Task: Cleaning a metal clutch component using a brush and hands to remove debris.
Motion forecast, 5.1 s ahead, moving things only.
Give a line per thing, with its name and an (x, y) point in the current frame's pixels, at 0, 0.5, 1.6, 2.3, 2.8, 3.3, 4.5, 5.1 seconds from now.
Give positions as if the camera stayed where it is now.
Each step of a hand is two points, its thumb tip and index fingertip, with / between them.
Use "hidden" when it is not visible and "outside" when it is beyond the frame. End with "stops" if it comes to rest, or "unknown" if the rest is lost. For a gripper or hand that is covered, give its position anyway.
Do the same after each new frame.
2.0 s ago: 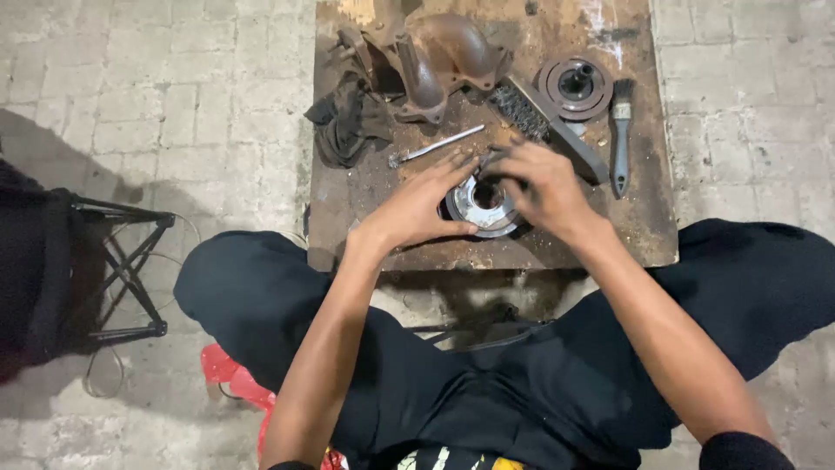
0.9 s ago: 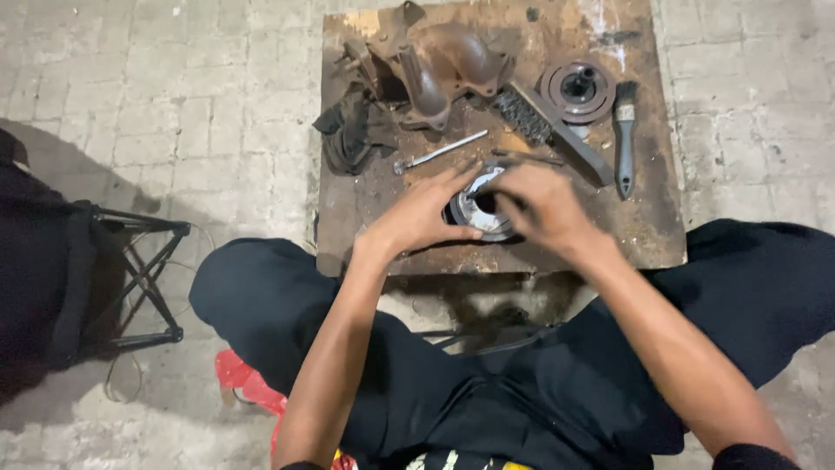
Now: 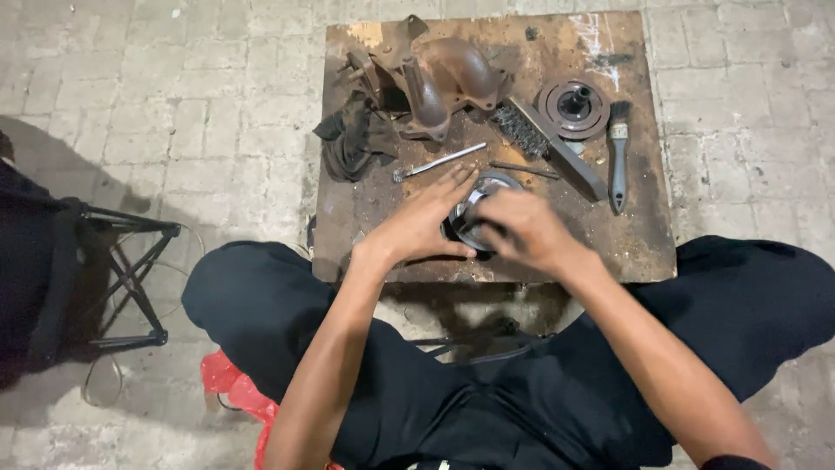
small piece of dark sandpaper: (459, 222) (487, 184) (468, 222) (482, 184) (453, 224) (477, 206) (476, 188) (479, 182)
right hand: (482, 223)/(474, 217) (493, 205)/(489, 193) (478, 223)/(471, 207) (498, 209)/(478, 191) (482, 231)/(455, 215) (486, 217)/(478, 208) (491, 203)/(474, 198) (493, 206)/(484, 201)

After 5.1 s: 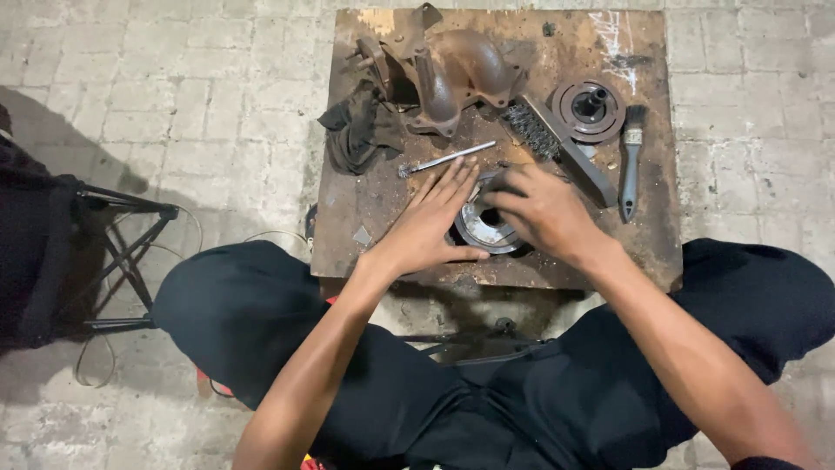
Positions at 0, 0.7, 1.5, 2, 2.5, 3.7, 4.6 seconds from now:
small piece of dark sandpaper: (489, 183) (486, 196) (483, 202) (483, 198) (483, 197) (495, 189) (488, 196)

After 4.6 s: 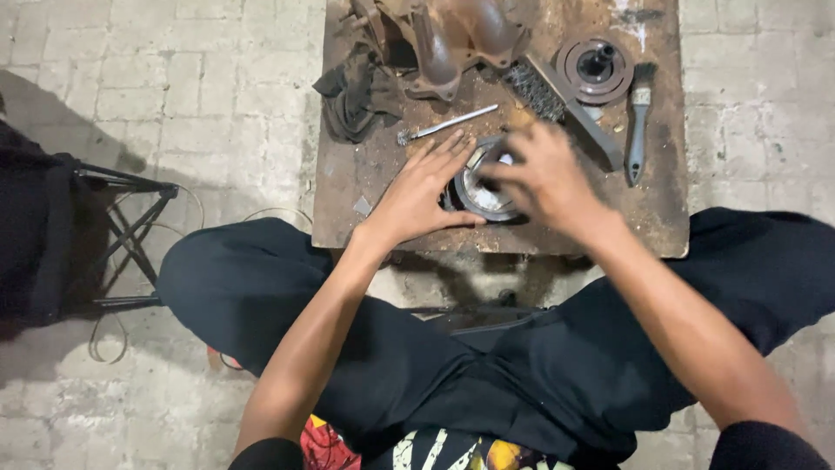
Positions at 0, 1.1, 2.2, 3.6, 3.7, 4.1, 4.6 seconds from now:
small piece of dark sandpaper: (488, 167) (486, 162) (496, 166) (493, 163) (492, 163) (488, 165) (507, 154)
right hand: (502, 179)/(484, 173) (499, 186)/(482, 180) (507, 182)/(492, 177) (498, 174)/(487, 171) (498, 177)/(486, 172) (496, 177)/(482, 169) (510, 167)/(499, 157)

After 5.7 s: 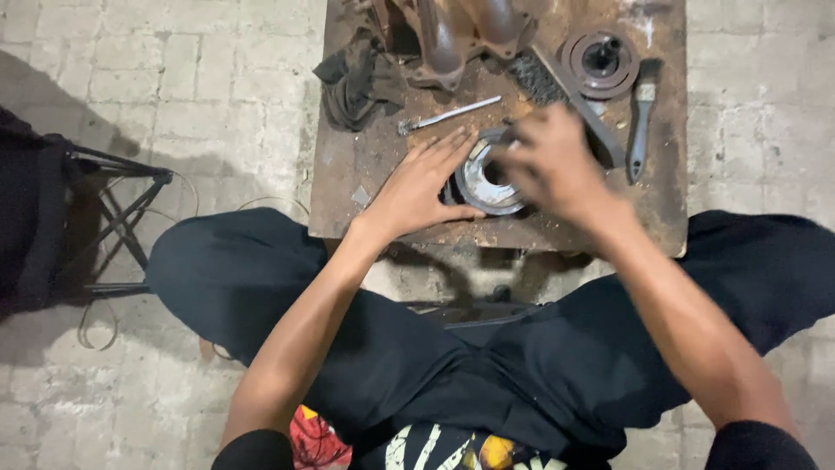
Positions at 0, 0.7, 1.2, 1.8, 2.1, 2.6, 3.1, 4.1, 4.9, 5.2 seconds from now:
small piece of dark sandpaper: (498, 148) (486, 161) (478, 181) (464, 190) (461, 194) (498, 140) (482, 167) (496, 137) (585, 113) (591, 120)
right hand: (503, 162)/(498, 159) (495, 172)/(478, 166) (495, 189)/(475, 177) (488, 200)/(465, 195) (483, 206)/(457, 196) (515, 160)/(494, 148) (497, 175)/(477, 172) (503, 158)/(488, 150) (585, 112)/(593, 88) (596, 120)/(604, 109)

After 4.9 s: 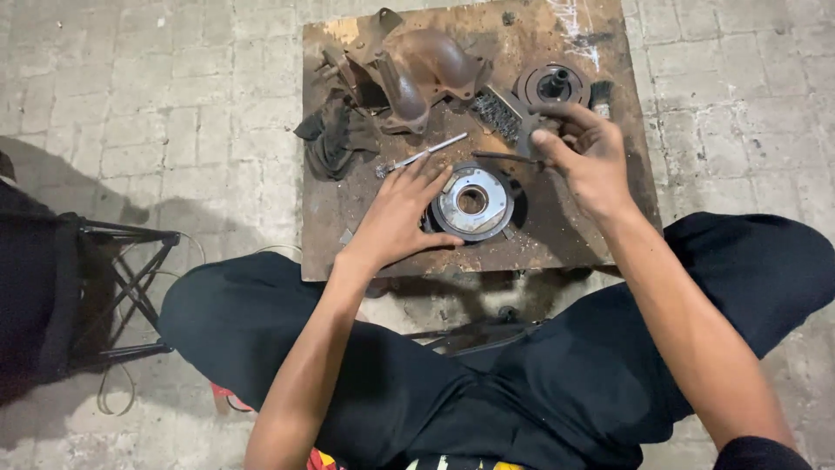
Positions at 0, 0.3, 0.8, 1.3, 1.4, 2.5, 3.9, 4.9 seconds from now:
small piece of dark sandpaper: (532, 134) (538, 140) (541, 136) (484, 185) (491, 187) (472, 204) (461, 201) (470, 200)
right hand: (532, 134)/(536, 112) (542, 140)/(548, 129) (553, 133)/(554, 128) (487, 191)/(485, 168) (492, 200)/(487, 162) (461, 218)/(485, 157) (457, 219)/(478, 152) (468, 218)/(484, 128)

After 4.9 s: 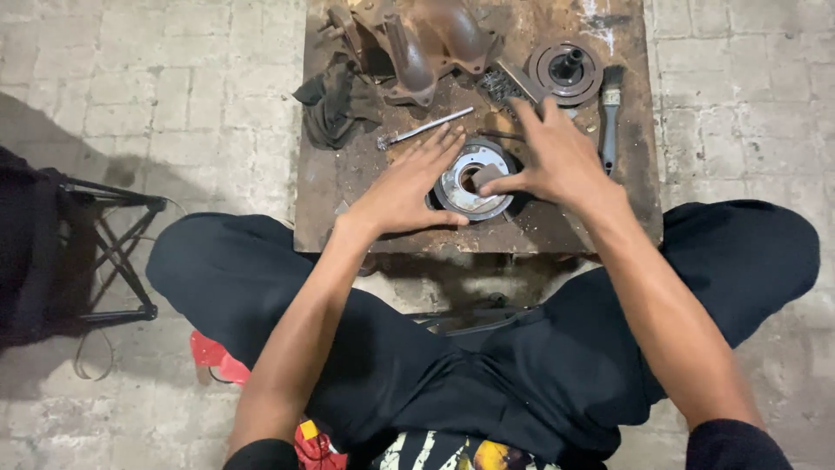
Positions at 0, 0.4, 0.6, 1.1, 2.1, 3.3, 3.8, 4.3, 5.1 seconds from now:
small piece of dark sandpaper: (485, 179) (480, 184) (474, 190) (484, 183) (515, 169) (508, 176) (489, 185) (512, 170) (501, 169)
right hand: (482, 197)/(506, 105) (487, 200)/(502, 105) (477, 208)/(491, 108) (491, 202)/(505, 106) (494, 184)/(519, 169) (500, 182)/(499, 172) (487, 197)/(488, 175) (515, 184)/(507, 158) (498, 187)/(491, 160)

